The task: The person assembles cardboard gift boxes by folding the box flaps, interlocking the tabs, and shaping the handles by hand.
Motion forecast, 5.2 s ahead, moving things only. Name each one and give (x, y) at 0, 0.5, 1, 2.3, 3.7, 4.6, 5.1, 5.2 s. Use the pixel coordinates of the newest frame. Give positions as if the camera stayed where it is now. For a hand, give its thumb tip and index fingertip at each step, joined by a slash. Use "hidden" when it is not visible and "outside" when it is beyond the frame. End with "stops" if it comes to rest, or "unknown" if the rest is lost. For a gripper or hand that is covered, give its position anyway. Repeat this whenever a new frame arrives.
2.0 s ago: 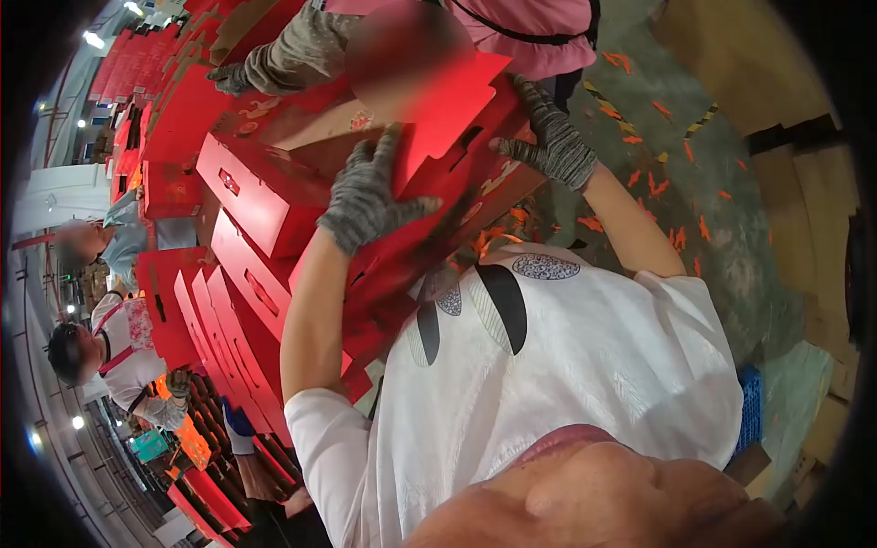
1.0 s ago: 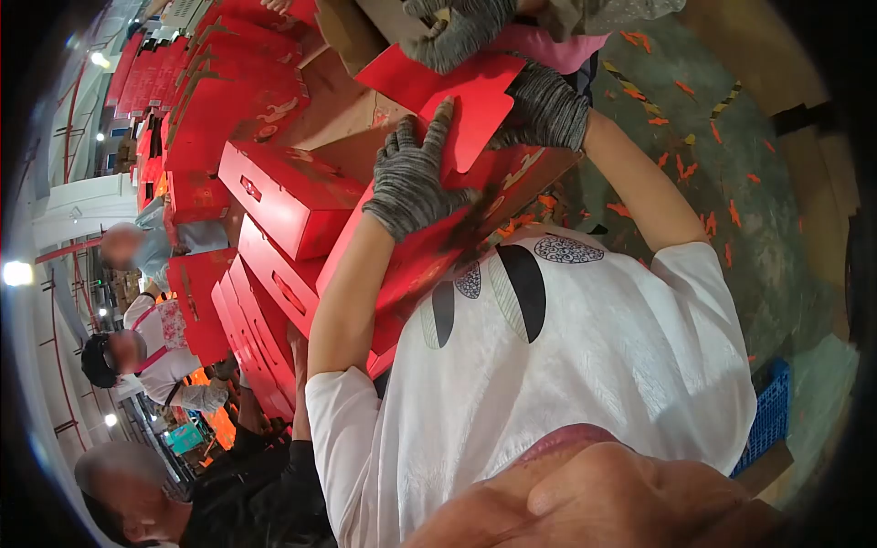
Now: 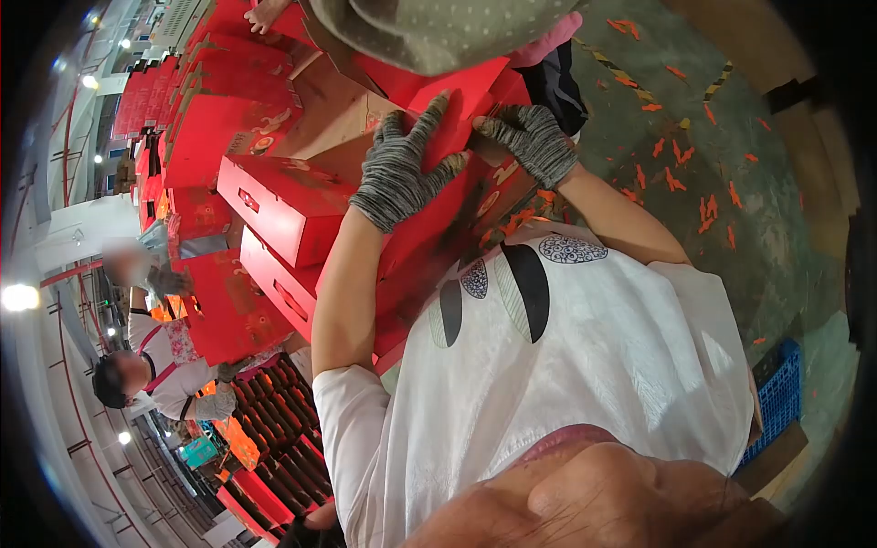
red gift box with handle: (432, 205) (423, 205) (410, 222) (406, 213) (408, 209) (412, 202) (404, 199) (402, 198)
left hand: (464, 159)/(442, 94) (468, 159)/(457, 99) (466, 162)/(462, 104) (471, 161)/(466, 101) (466, 156)/(449, 103) stops
right hand: (475, 126)/(486, 133) (487, 139)/(480, 126) (482, 103)/(492, 125) (516, 124)/(494, 93) (486, 144)/(486, 165) (482, 137)/(491, 164) (480, 140)/(492, 148) (496, 135)/(495, 126)

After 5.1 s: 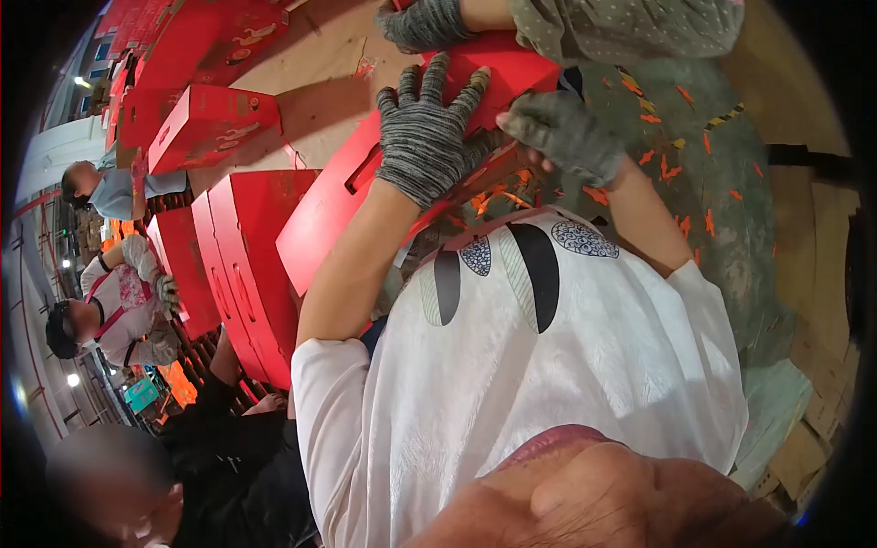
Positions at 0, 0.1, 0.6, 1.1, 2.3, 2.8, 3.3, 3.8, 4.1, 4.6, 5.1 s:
red gift box with handle: (404, 162) (402, 161) (402, 172) (385, 200) (373, 228) (368, 212) (385, 196) (384, 195) (375, 197) stops
left hand: (488, 131)/(484, 68) (488, 126)/(484, 68) (432, 179)/(380, 105) (315, 269)/(297, 223) (318, 250)/(301, 216) (338, 257)/(319, 203) (357, 264)/(350, 224) (366, 258)/(331, 204) (364, 258)/(333, 205) (365, 247)/(331, 196) (368, 243)/(336, 193)
right hand: (505, 121)/(512, 130) (522, 119)/(522, 109) (498, 114)/(472, 56) (459, 134)/(439, 93) (367, 236)/(334, 210) (370, 225)/(335, 217) (391, 227)/(356, 217) (383, 241)/(344, 224) (397, 286)/(380, 282) (361, 246)/(334, 229) (369, 244)/(353, 229)

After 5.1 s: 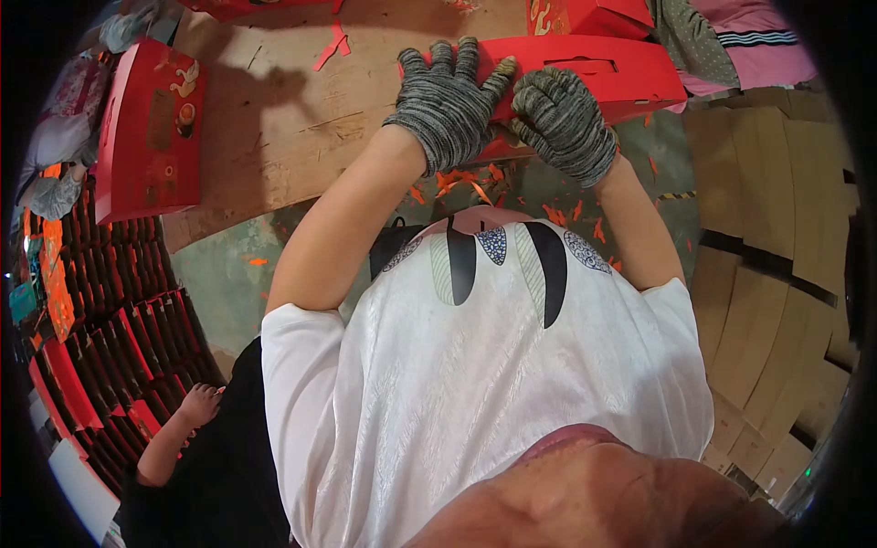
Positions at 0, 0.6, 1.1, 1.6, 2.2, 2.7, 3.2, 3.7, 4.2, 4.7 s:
red gift box with handle: (562, 79) (550, 81) (560, 80) (566, 82) (568, 81) (566, 84) (558, 79) (559, 83) (552, 92) (234, 160)
left hand: (496, 122)/(508, 56) (489, 120)/(501, 56) (495, 115)/(513, 55) (496, 117)/(521, 66) (492, 116)/(521, 66) (495, 122)/(526, 69) (503, 125)/(523, 63) (499, 130)/(525, 67) (477, 130)/(486, 51) (181, 264)/(140, 219)
right hand: (514, 121)/(515, 95) (514, 124)/(515, 111) (551, 137)/(542, 136) (523, 119)/(508, 127) (538, 116)/(506, 128) (523, 118)/(503, 129) (510, 130)/(508, 132) (520, 136)/(515, 124) (665, 114)/(671, 110) (365, 98)/(356, 49)

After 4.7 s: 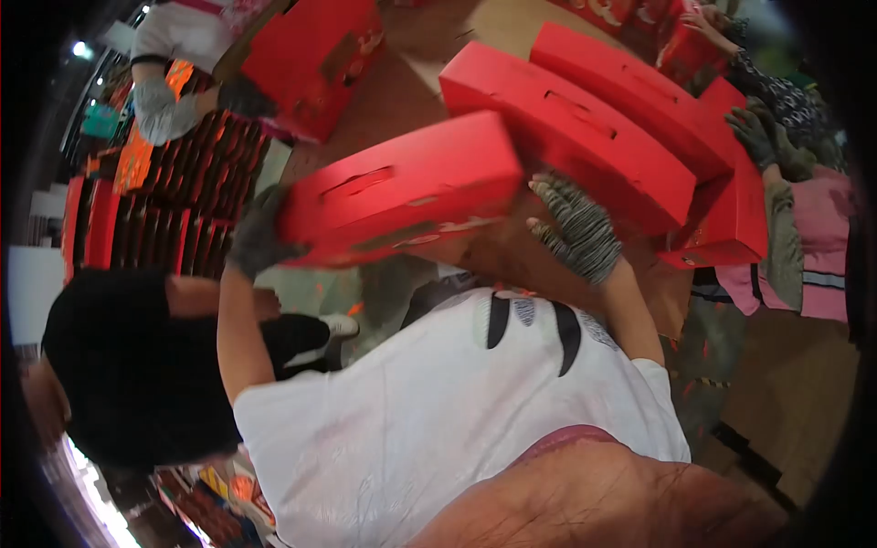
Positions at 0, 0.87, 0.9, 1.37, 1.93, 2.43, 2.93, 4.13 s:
red gift box with handle: (397, 192) (334, 146) (331, 145) (304, 129) (291, 129) stops
red gift box with handle: (633, 96) (633, 96) (633, 96) (633, 96) (559, 110) (429, 204) (421, 139) (401, 143)
left hand: (302, 243)/(287, 179) (308, 168)/(281, 145) (302, 175)/(285, 149) (253, 176)/(257, 170) (241, 254)/(233, 247) (325, 290)/(311, 286) (244, 206)/(227, 199) (411, 138)/(398, 92)
right hand: (538, 224)/(550, 178) (527, 139)/(526, 137) (518, 133)/(515, 133) (413, 188)/(410, 152) (593, 108)/(592, 54) (471, 164)/(400, 151) (487, 143)/(493, 111) (550, 289)/(555, 284)

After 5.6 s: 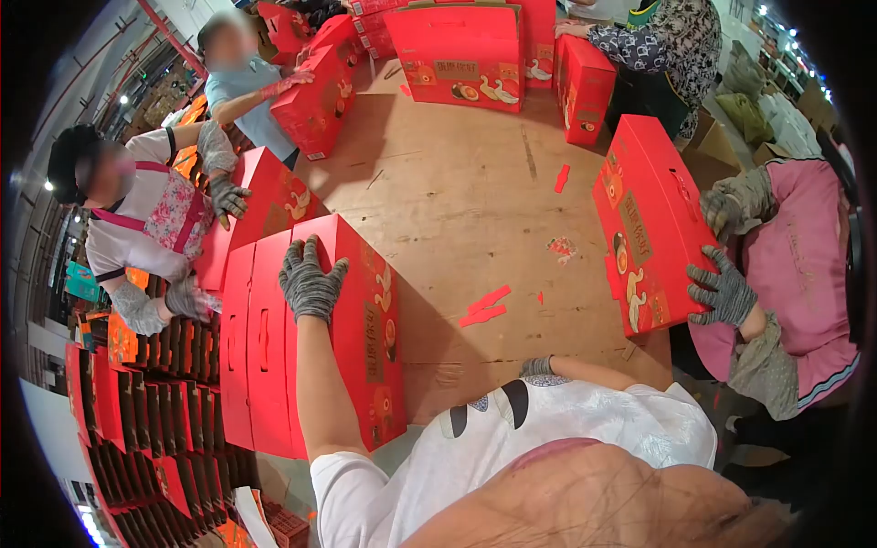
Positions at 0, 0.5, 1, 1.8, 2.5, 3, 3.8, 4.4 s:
red gift box with handle: (315, 103) (315, 103) (315, 103) (481, 345) (428, 319) (384, 321) (373, 335) (373, 335)
red gift box with cardboard insert: (459, 58) (459, 58) (459, 58) (459, 58) (459, 58) (501, 199) (495, 181) (520, 308)
left hand: (345, 263)/(310, 237) (342, 259)/(309, 235) (341, 258)/(308, 235) (340, 255)/(312, 235) (453, 282)/(426, 239) (436, 259)/(423, 243) (430, 260)/(424, 244) (441, 263)/(437, 251)
right hand: (523, 372)/(520, 368) (799, 457)/(777, 517) (458, 237)/(463, 163) (572, 407)/(591, 330) (469, 332)/(461, 326) (522, 252)/(520, 254) (504, 98)/(491, 95) (500, 395)/(504, 395)

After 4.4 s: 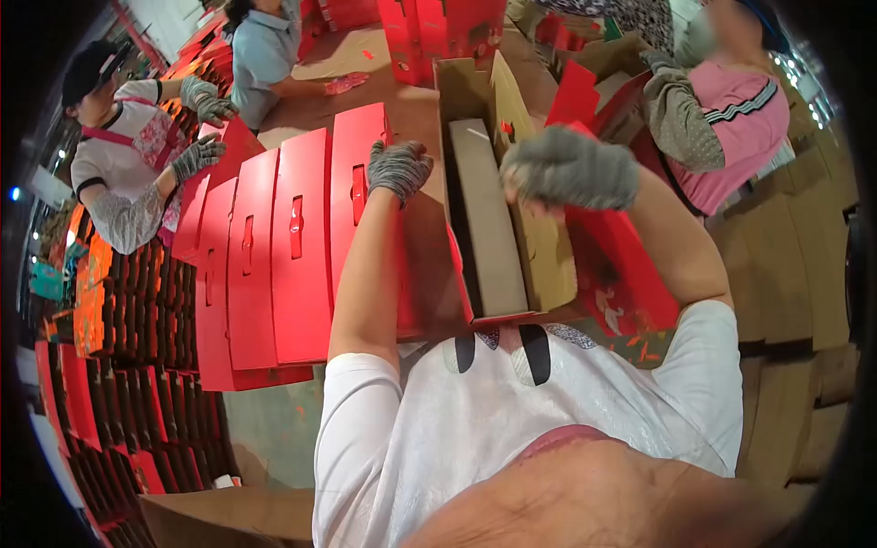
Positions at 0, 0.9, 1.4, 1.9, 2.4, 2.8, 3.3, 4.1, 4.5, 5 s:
red gift box with cardboard insert: (496, 205) (484, 233) (449, 296) (458, 288) (467, 280) (474, 278) (475, 278) (482, 304) (518, 341) (489, 327)
left hand: (426, 155)/(420, 151) (502, 346)/(455, 304) (411, 428)/(404, 385) (387, 418)/(385, 378) (370, 435)/(363, 389) (376, 432)/(366, 423) (405, 445)/(404, 399) (439, 259)/(414, 226) (393, 437)/(382, 418) (400, 418)/(358, 419)
right hand: (515, 180)/(515, 194) (493, 266)/(476, 254) (508, 158)/(492, 154) (561, 145)/(526, 143) (583, 165)/(542, 161) (584, 167)/(538, 167) (573, 164)/(545, 162) (578, 197)/(561, 176) (634, 261)/(606, 255) (573, 208)/(566, 182)

